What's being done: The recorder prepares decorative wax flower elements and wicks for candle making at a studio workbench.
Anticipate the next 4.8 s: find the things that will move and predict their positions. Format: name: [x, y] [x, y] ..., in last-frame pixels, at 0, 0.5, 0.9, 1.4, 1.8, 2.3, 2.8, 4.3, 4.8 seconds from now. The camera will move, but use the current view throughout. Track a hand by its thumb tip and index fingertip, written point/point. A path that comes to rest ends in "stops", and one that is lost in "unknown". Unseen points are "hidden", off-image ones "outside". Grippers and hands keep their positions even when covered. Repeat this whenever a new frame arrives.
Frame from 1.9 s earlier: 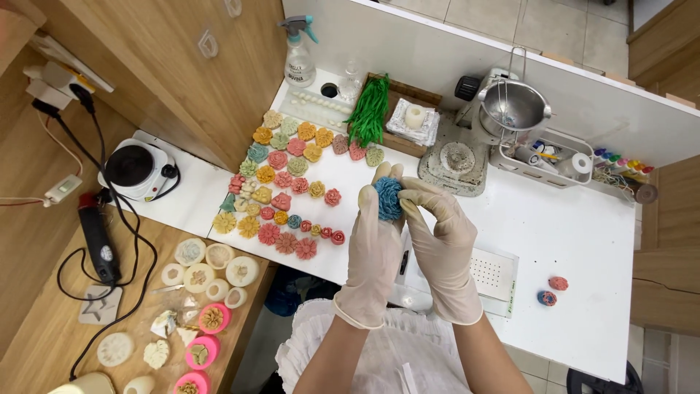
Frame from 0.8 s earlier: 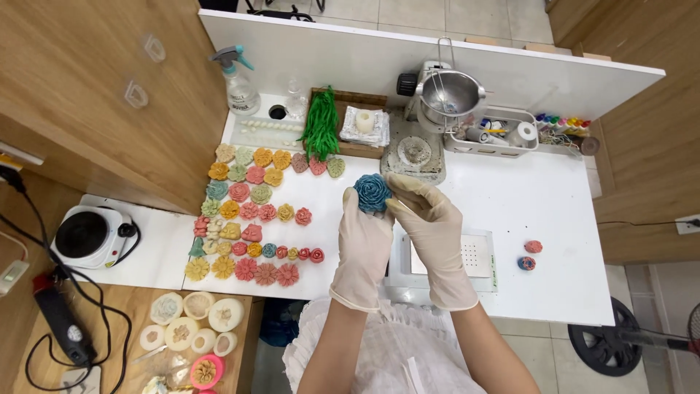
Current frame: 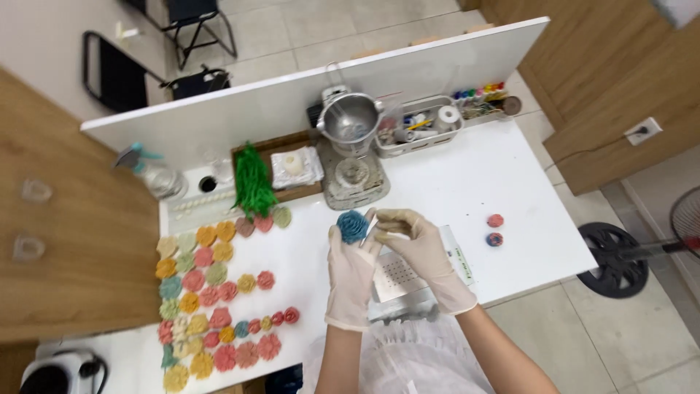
large blue wax rose: [351, 227] [401, 232] [418, 219] [409, 256] [418, 261] [422, 255] [421, 252] [376, 217] [377, 218]
left hand: [335, 222]/[359, 209] [383, 229]/[399, 225] [405, 214]/[414, 214] [397, 249]/[403, 251] [409, 251]/[413, 256] [411, 248]/[417, 251] [410, 244]/[416, 248] [363, 221]/[375, 211] [364, 222]/[376, 211]
right hand: [380, 231]/[379, 209] [426, 243]/[423, 232] [477, 180]/[472, 177] [483, 122]/[490, 115] [499, 124]/[507, 107] [492, 119]/[495, 115] [474, 119]/[464, 114] [391, 218]/[386, 206] [386, 217]/[387, 208]

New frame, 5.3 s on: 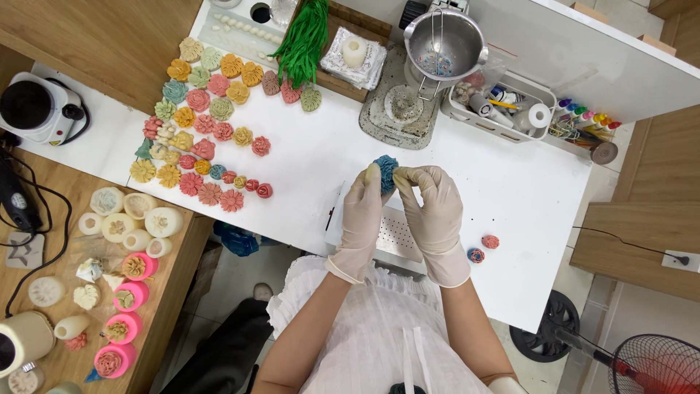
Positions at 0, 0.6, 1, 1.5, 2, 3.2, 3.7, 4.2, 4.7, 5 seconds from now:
large blue wax rose: [385, 173] [379, 174] [382, 180] [383, 186] [389, 191] [489, 10] [488, 4] [506, 11] [500, 15] [499, 19]
left hand: [371, 169]/[388, 166] [357, 166]/[380, 166] [359, 170]/[381, 174] [368, 174]/[387, 181] [373, 178]/[392, 184] [500, 26]/outside outside outside outside outside
right hand: [395, 179]/[403, 173] [397, 185]/[404, 166] [395, 181]/[396, 164] [396, 189]/[396, 171] [403, 197]/[404, 181] [449, 230]/[442, 218] [535, 147]/[579, 102] [529, 49]/[535, 17] [522, 56]/[522, 28] [524, 59]/[521, 31]

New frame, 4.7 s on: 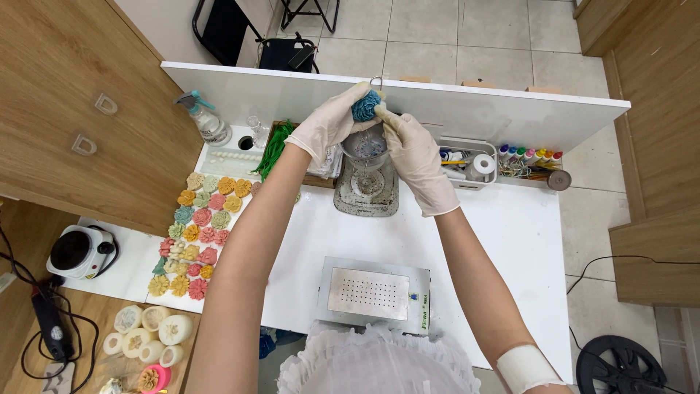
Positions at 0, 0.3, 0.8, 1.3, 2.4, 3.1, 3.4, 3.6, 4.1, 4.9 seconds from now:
large blue wax rose: [365, 105] [367, 107] [361, 112] [323, 161] [239, 227] [237, 205] [228, 214] stops
left hand: [365, 83]/[379, 93] [366, 84]/[379, 91] [349, 87]/[376, 102] [298, 141]/[331, 147] [193, 276]/[229, 270] [177, 306]/[208, 297] [189, 304]/[214, 296] [188, 302]/[212, 295] [190, 303]/[217, 296] [205, 284]/[236, 284]
right hand: [385, 126]/[377, 109] [388, 127]/[378, 111] [384, 137]/[391, 107] [317, 192]/[315, 131] [224, 242]/[233, 206] [219, 213]/[240, 190] [246, 200]/[255, 197] [248, 199]/[256, 200] [250, 200]/[256, 201] [217, 250]/[216, 216]

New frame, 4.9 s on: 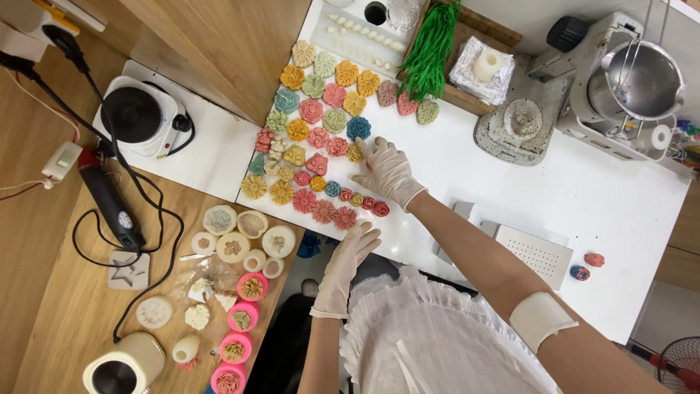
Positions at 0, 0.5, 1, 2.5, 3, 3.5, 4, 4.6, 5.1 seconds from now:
small pink wax flower: [594, 259] [594, 259] [594, 259] [594, 259] [594, 259] [602, 252] [510, 185] [498, 168] [498, 168]
left hand: [354, 227]/[370, 226] [343, 240]/[358, 237] [344, 240]/[357, 237] [573, 254]/[558, 227] [569, 244]/[563, 221] [572, 245]/[565, 223] [571, 244]/[556, 229] [575, 247]/[551, 241] [572, 243]/[550, 240]
right hand: [353, 180]/[359, 135] [356, 185]/[360, 137] [370, 174]/[392, 137] [640, 249]/[630, 236] [637, 269]/[637, 247] [607, 261]/[615, 245] [517, 199]/[516, 181] [546, 196]/[546, 177] [568, 294]/[595, 279]

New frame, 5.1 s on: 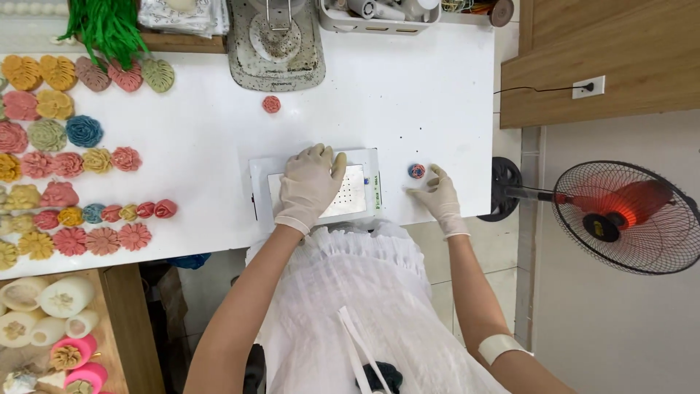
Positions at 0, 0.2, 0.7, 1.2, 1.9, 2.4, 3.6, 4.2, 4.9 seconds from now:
small blue and pink wax flower: [417, 171] [418, 170] [401, 136] [316, 104] [292, 102] [299, 113] stops
left hand: [340, 157]/[327, 161] [342, 156]/[330, 157] [336, 155]/[322, 158] [339, 157]/[324, 166] [344, 155]/[327, 162] [344, 156]/[327, 162] [360, 147]/[346, 132] [367, 147]/[349, 124] [289, 212]/[252, 192]
right hand: [407, 194]/[431, 166] [404, 175]/[423, 160] [400, 153]/[397, 122] [317, 122]/[307, 94] [289, 114]/[282, 88] [312, 114]/[303, 84] [438, 158]/[449, 139] [437, 150]/[448, 128] [374, 127]/[386, 100]

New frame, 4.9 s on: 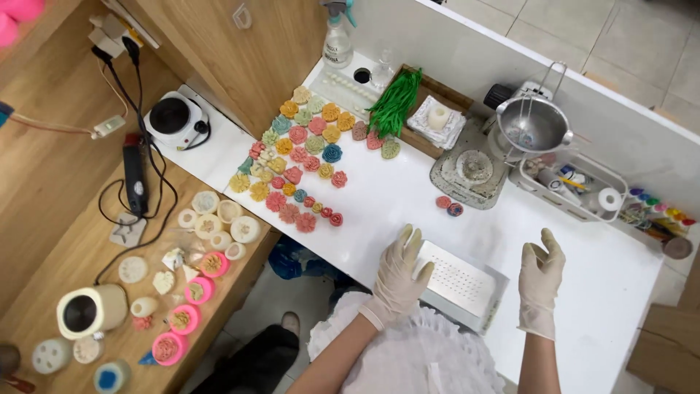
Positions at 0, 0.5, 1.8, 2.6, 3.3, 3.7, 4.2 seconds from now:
clear organizer box with dye bottles and wicks: [656, 219] [656, 219] [666, 221] [604, 268] [592, 274] stops
left hand: [429, 265]/[417, 233] [495, 275]/[488, 214] [637, 251]/[647, 230] [569, 302]/[570, 280] [538, 333]/[536, 309] [538, 331]/[535, 307] [536, 330]/[532, 304]
right hand: [527, 247]/[547, 234] [537, 245]/[552, 233] [670, 237]/[674, 226] [614, 282]/[618, 269] [577, 268]/[577, 264] [568, 266]/[567, 266] [574, 268]/[576, 272]

